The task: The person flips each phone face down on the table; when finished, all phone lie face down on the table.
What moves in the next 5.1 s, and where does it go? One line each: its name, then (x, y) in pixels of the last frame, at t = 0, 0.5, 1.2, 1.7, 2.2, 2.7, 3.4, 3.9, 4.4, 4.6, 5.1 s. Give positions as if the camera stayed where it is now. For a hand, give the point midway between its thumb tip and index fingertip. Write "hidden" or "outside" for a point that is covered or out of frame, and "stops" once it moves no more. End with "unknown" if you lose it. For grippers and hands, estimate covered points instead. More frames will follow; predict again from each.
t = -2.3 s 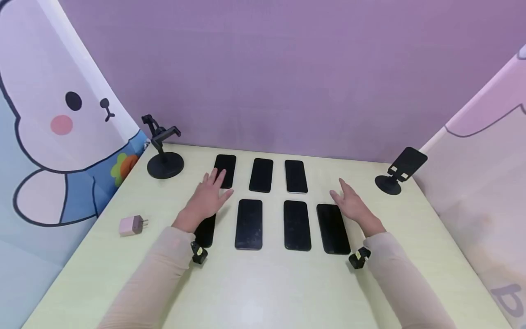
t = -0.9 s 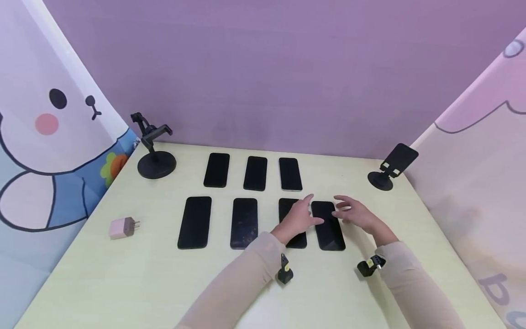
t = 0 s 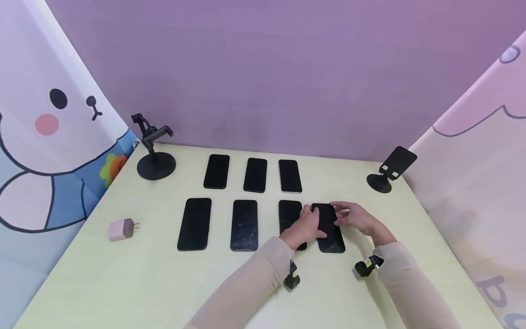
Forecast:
left hand: (320, 221) (321, 220) (325, 217) (329, 208) (328, 202) (319, 203) (315, 205) (315, 207) (313, 208) (312, 207) (304, 204)
right hand: (332, 215) (334, 212) (334, 204) (333, 201) (327, 203) (324, 209) (323, 209) (323, 209) (325, 210) (325, 210) (317, 205)

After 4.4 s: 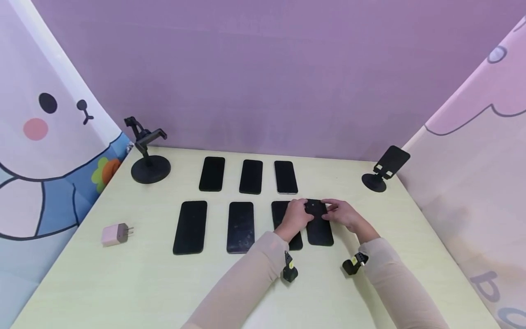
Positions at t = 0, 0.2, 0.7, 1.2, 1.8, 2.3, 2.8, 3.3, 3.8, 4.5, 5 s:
left hand: (309, 208) (308, 208) (300, 204) (276, 207) (274, 208) (273, 208) (277, 207) (283, 200) (283, 197) (276, 195) (272, 202)
right hand: (321, 210) (321, 210) (313, 206) (293, 209) (288, 210) (288, 206) (287, 200) (289, 198) (287, 197) (279, 205) (282, 207)

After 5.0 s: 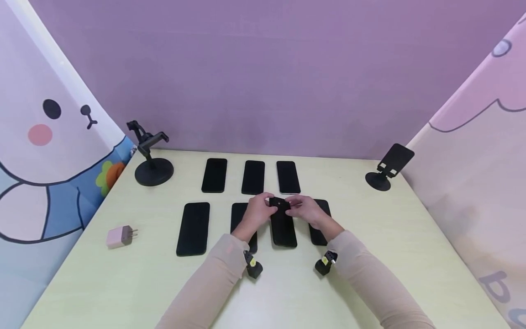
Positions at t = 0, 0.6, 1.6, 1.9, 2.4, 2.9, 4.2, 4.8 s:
left hand: (275, 203) (273, 205) (255, 204) (237, 206) (233, 211) (233, 212) (246, 201) (244, 198)
right hand: (284, 208) (285, 208) (271, 206) (255, 210) (249, 212) (249, 211) (249, 200) (247, 199)

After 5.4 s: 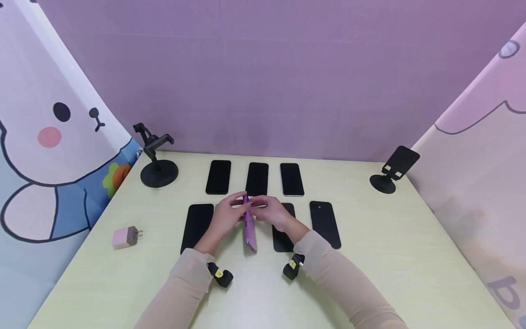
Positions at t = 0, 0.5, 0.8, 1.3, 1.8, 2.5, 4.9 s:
left hand: (246, 198) (238, 204) (238, 206) (237, 210) (236, 213) (191, 207) unknown
right hand: (248, 207) (248, 210) (248, 211) (248, 211) (247, 212) (210, 213) (206, 203)

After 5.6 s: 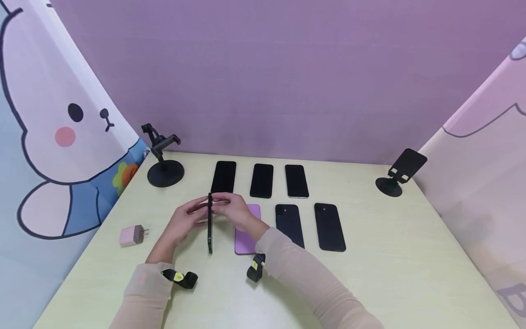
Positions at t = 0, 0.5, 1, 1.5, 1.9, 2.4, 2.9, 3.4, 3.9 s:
black smartphone: (210, 224) (207, 224) (203, 225) (199, 228) stops
left hand: (205, 202) (202, 199) (198, 202) (194, 210) (193, 211) (193, 212) (196, 201) (209, 184) (214, 184)
right hand: (209, 203) (207, 206) (208, 210) (207, 213) (207, 213) (207, 213) (215, 200) (224, 187) (227, 185)

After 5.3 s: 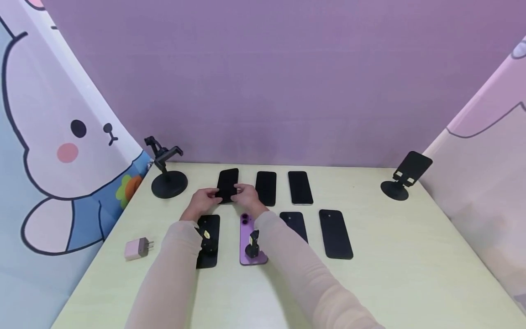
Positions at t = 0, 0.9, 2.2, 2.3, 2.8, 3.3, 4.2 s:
left hand: (218, 194) (224, 182) (213, 193) (214, 193) (214, 194) (214, 192) (255, 191)
right hand: (231, 191) (228, 182) (227, 193) (227, 194) (228, 195) (230, 193) (271, 189)

